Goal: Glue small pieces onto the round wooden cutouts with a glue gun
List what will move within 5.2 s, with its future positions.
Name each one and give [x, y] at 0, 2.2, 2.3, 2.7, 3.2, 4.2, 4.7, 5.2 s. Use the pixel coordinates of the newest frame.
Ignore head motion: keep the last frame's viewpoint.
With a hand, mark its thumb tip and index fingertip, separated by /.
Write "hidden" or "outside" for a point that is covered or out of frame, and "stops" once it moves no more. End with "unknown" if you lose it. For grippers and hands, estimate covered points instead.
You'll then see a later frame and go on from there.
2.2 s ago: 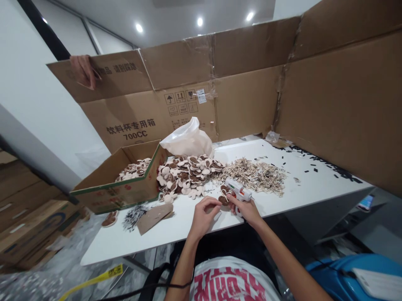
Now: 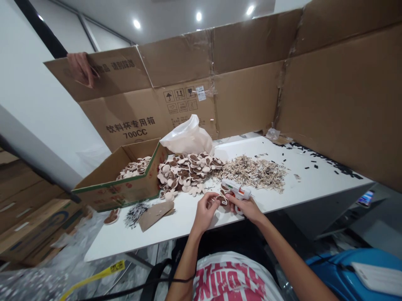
white hot glue gun: [237, 189] hidden hidden [236, 190] [239, 187] [243, 187] [250, 186] [247, 185]
brown round wooden cutout: [221, 199] [220, 200] [220, 200] [220, 197] [211, 192] [127, 190] hidden hidden
left hand: [221, 200]/[220, 198] [224, 203]/[223, 208] [223, 203]/[221, 209] [223, 199]/[220, 205] [212, 192]/[212, 200] [132, 194]/[113, 199] [132, 168]/[133, 168] [223, 185]/[224, 180]

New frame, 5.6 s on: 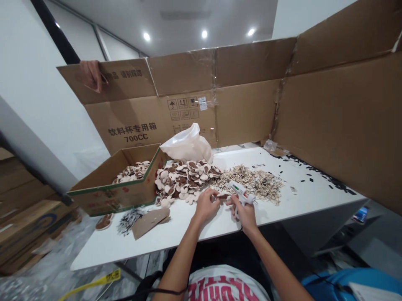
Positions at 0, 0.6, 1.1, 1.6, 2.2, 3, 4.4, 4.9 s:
white hot glue gun: [242, 195] [237, 196] [235, 197] [235, 197] [235, 198] [235, 198] [252, 191] [244, 191]
brown round wooden cutout: [222, 197] [209, 188] [212, 188] [211, 189] [211, 189] [210, 189] [227, 213] [227, 213]
left hand: [218, 199]/[221, 195] [211, 189]/[207, 188] [214, 190]/[211, 188] [215, 191]/[212, 188] [215, 191]/[212, 188] [214, 190]/[211, 188] [217, 183]/[218, 185] [225, 194]/[225, 195]
right hand: [232, 194]/[231, 200] [227, 197]/[227, 206] [226, 200]/[227, 210] [227, 201]/[228, 212] [228, 203]/[228, 212] [228, 202]/[229, 210] [240, 190]/[238, 195] [232, 193]/[233, 197]

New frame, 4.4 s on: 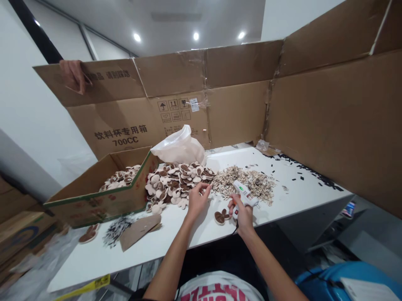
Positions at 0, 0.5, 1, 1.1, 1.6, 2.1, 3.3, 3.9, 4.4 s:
white hot glue gun: [244, 195] [236, 195] stops
left hand: [210, 187]/[211, 189] [217, 199]/[218, 200] [220, 204]/[222, 205] [220, 204]/[221, 205] [220, 201]/[220, 203] [219, 201]/[221, 204] [218, 199]/[219, 201] [218, 201]/[219, 204] [214, 197]/[215, 200]
right hand: [233, 194]/[232, 199] [224, 197]/[226, 202] [224, 197]/[227, 202] [224, 198]/[227, 202] [222, 200]/[225, 203] [222, 199]/[224, 202] [222, 201]/[224, 202] [221, 203]/[224, 204] [224, 202]/[226, 202]

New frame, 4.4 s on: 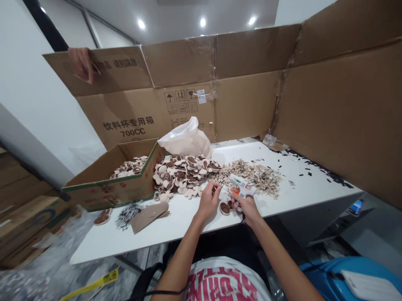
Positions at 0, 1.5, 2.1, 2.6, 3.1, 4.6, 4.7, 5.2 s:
left hand: [220, 187]/[221, 190] [227, 191]/[228, 192] [222, 186]/[222, 188] [185, 182]/[187, 183] [134, 195]/[128, 197] [143, 201]/[138, 194] [144, 201]/[138, 194] [143, 195]/[141, 190]

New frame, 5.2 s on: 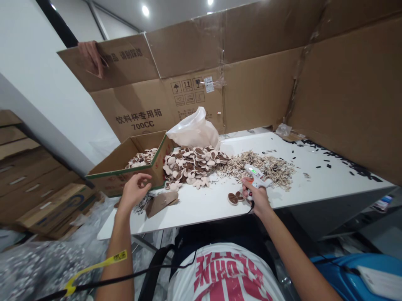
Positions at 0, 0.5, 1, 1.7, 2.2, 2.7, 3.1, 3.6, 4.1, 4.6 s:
white hot glue gun: [257, 178] [255, 177] [252, 178] [251, 178] [252, 177] [254, 177] [249, 178] [242, 180] stops
brown round wooden cutout: [234, 198] [234, 198] [234, 198] [234, 198] [234, 198] [232, 196] [221, 183] [223, 185] stops
left hand: [153, 183]/[152, 179] [229, 179]/[228, 181] [241, 178]/[240, 179] [239, 177]/[236, 177] [237, 179]/[233, 177] [234, 200]/[231, 195] [225, 184]/[220, 180] [226, 187]/[224, 184] stops
right hand: [242, 180]/[243, 181] [241, 180]/[244, 182] [238, 182]/[242, 186] [239, 181]/[241, 183] [239, 181]/[241, 184] [239, 180]/[241, 183] [235, 184]/[238, 185] [230, 188]/[232, 189] stops

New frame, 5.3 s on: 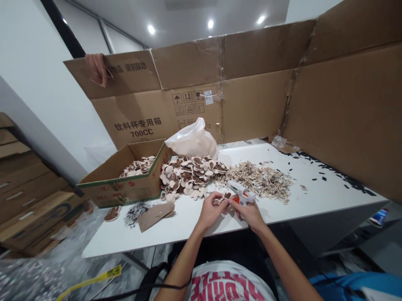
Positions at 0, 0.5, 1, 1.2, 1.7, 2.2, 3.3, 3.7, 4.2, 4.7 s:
brown round wooden cutout: [224, 199] [220, 196] [220, 196] [221, 199] [224, 201] [224, 200] [207, 191] [206, 191] [213, 191] [222, 197]
left hand: [228, 200]/[225, 199] [224, 196]/[221, 196] [224, 197]/[223, 198] [225, 198]/[223, 200] [227, 202]/[226, 202] [228, 201]/[226, 202] [212, 192]/[210, 190] [209, 191]/[204, 189] [217, 194]/[212, 192] [228, 201]/[221, 199]
right hand: [230, 199]/[231, 202] [231, 197]/[231, 198] [227, 201]/[228, 201] [229, 198]/[229, 199] [230, 197]/[230, 199] [229, 197]/[230, 199] [229, 201]/[230, 212] [227, 203]/[232, 215] [232, 199]/[232, 204] [230, 199]/[235, 197]

